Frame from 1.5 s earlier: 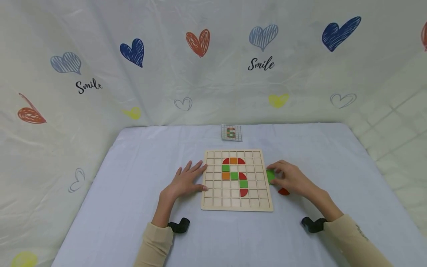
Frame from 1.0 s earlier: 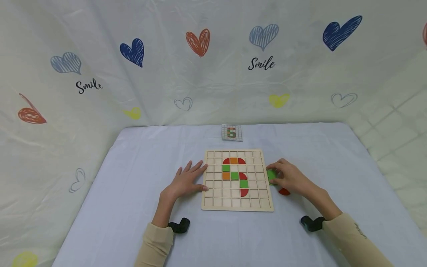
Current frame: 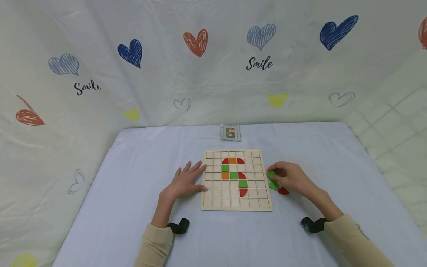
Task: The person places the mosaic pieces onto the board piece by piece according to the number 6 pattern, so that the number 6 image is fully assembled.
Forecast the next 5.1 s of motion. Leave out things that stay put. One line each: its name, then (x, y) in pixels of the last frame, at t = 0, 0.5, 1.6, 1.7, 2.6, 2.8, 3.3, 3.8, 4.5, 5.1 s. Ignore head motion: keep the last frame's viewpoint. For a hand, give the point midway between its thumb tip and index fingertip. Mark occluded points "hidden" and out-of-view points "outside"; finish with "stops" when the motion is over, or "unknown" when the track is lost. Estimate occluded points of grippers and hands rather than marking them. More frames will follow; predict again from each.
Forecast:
green square mosaic tile: (271, 175) (265, 175) (249, 185) (247, 187) (236, 192) stops
right hand: (275, 175) (271, 176) (255, 188) (254, 189) (242, 194) (240, 194) (241, 195) (248, 194) (272, 190) (286, 193)

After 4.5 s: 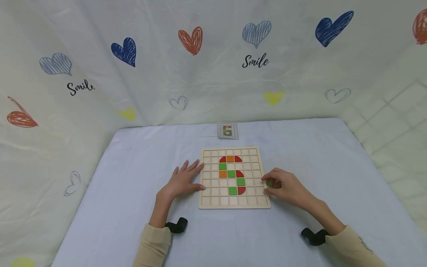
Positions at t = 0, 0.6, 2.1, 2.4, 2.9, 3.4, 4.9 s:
red quarter-circle mosaic tile: (281, 188) (281, 187) (279, 186) (273, 185) (261, 185) (245, 186) (222, 191)
right hand: (269, 187) (284, 190) (283, 190) (279, 189) (266, 187) (251, 186) (227, 193)

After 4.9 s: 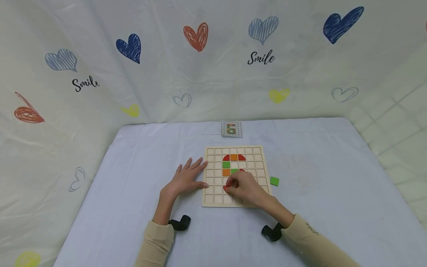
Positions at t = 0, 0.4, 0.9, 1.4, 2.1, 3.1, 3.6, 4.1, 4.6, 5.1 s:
green square mosaic tile: (274, 181) (274, 181) (274, 181) (274, 180) (275, 180) (274, 180) (274, 177) (265, 178) (257, 176) (247, 178)
right hand: (232, 190) (232, 191) (238, 188) (254, 186) (277, 182) (276, 182) (277, 179) (270, 178) (262, 178) (253, 179)

